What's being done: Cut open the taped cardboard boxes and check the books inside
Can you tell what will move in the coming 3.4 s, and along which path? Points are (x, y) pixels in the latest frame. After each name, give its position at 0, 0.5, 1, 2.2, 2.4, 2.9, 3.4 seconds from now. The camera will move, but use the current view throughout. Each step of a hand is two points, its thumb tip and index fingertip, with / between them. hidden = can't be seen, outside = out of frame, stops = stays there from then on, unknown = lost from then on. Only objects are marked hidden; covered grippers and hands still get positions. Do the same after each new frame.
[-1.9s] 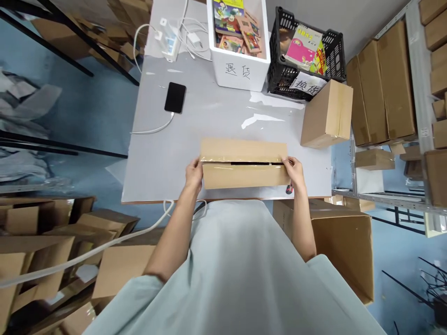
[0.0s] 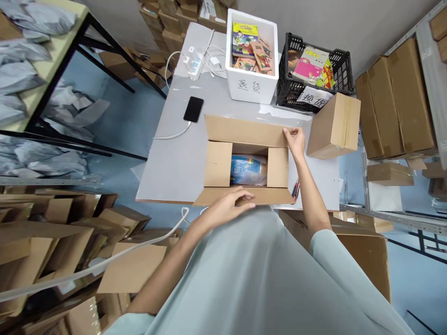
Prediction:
blue book with banana cover: (247, 170) (247, 170) (236, 170) (250, 135) (274, 120) (296, 108) (266, 119)
left hand: (252, 204)/(252, 199) (240, 180)/(242, 177) (225, 179)/(225, 176) (218, 143)/(220, 133) (243, 134)/(240, 134) (278, 155)/(285, 151) (228, 135)/(230, 135)
right hand: (284, 128)/(291, 129) (257, 181)/(253, 179) (237, 173)/(236, 171) (268, 145)/(279, 147) (298, 119)/(301, 115) (287, 128)/(276, 124) (313, 132)/(285, 122)

